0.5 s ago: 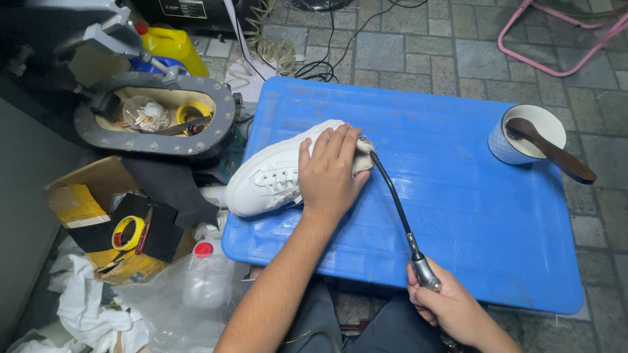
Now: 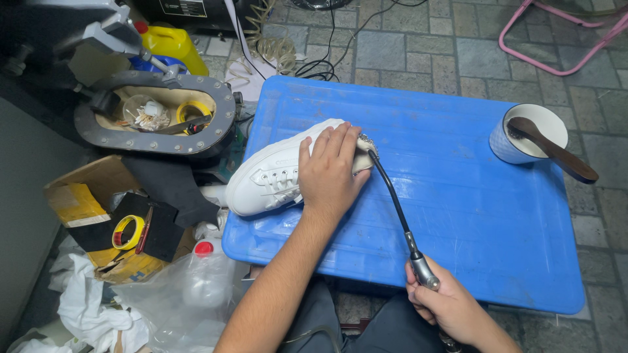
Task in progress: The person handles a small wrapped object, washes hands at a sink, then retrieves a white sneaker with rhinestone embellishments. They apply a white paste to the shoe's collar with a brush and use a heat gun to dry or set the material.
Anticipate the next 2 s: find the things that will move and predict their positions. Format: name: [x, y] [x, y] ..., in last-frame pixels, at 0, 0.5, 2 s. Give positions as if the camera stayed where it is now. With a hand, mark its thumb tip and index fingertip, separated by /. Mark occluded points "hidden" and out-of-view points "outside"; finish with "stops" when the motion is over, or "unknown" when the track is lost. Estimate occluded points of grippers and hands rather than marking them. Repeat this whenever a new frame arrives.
metal air gun with long black nozzle: [412, 245] [408, 243] [396, 245]
left hand: [366, 174]/[355, 128] [366, 173]/[353, 126] [353, 177]/[354, 124]
right hand: [411, 291]/[413, 284] [408, 290]/[410, 283] [387, 289]/[390, 280]

